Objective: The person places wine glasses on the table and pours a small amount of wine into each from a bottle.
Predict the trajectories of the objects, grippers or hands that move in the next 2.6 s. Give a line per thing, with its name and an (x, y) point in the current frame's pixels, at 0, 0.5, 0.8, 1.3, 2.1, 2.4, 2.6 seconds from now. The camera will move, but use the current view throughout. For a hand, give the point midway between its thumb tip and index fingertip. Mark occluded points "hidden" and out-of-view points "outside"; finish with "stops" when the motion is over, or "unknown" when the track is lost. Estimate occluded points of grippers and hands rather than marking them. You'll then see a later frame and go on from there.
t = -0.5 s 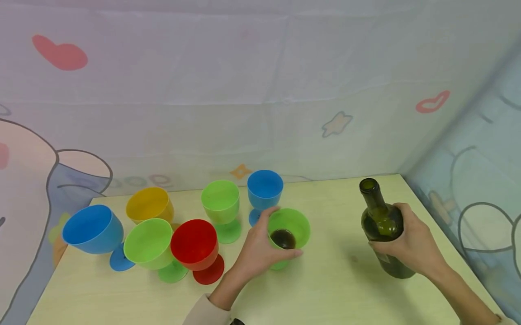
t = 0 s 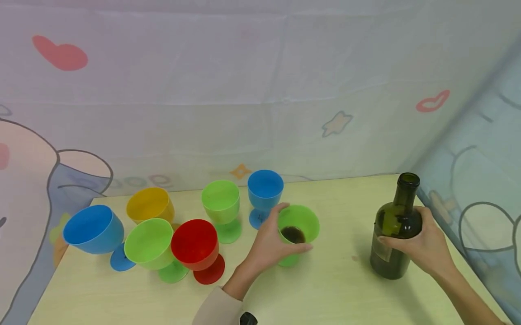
green plastic goblet: (296, 237) (308, 227) (313, 221) (319, 211) stops
left hand: (295, 219) (305, 209) (311, 203) (317, 194) (312, 193) (302, 193) (289, 189)

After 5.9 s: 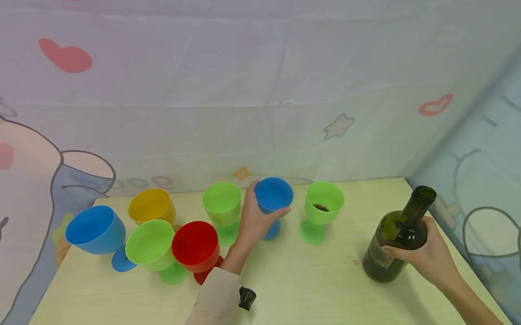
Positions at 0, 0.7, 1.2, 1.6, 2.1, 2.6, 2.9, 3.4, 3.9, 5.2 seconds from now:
dark green wine bottle: (397, 237) (395, 237) (388, 237) (378, 236) (382, 242) (388, 239) (390, 238) (394, 232) (396, 230) (399, 226)
blue plastic goblet: (273, 207) (281, 223) (285, 232) (285, 237) (287, 242) (292, 247) stops
left hand: (269, 191) (277, 207) (282, 217) (283, 223) (286, 229) (293, 236) stops
right hand: (388, 227) (386, 227) (375, 228) (368, 233) (365, 236) (366, 235) (365, 233) (365, 230) (365, 227) (367, 225)

